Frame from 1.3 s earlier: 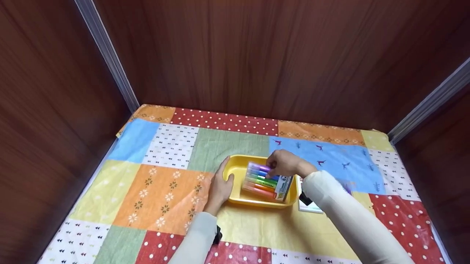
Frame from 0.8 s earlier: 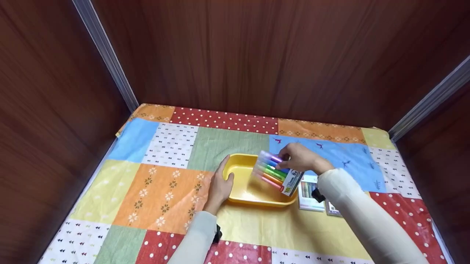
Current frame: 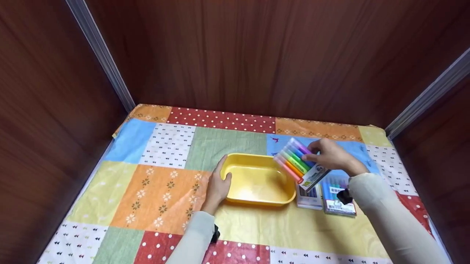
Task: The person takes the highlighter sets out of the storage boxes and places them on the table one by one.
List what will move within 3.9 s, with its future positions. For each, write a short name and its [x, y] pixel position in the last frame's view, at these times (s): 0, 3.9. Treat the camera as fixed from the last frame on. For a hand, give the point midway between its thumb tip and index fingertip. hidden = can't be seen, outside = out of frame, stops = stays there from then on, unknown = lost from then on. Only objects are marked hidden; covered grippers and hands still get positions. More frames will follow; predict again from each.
clear pack of multicolored highlighters: [302, 164] [371, 197]
right hand: [306, 155] [386, 192]

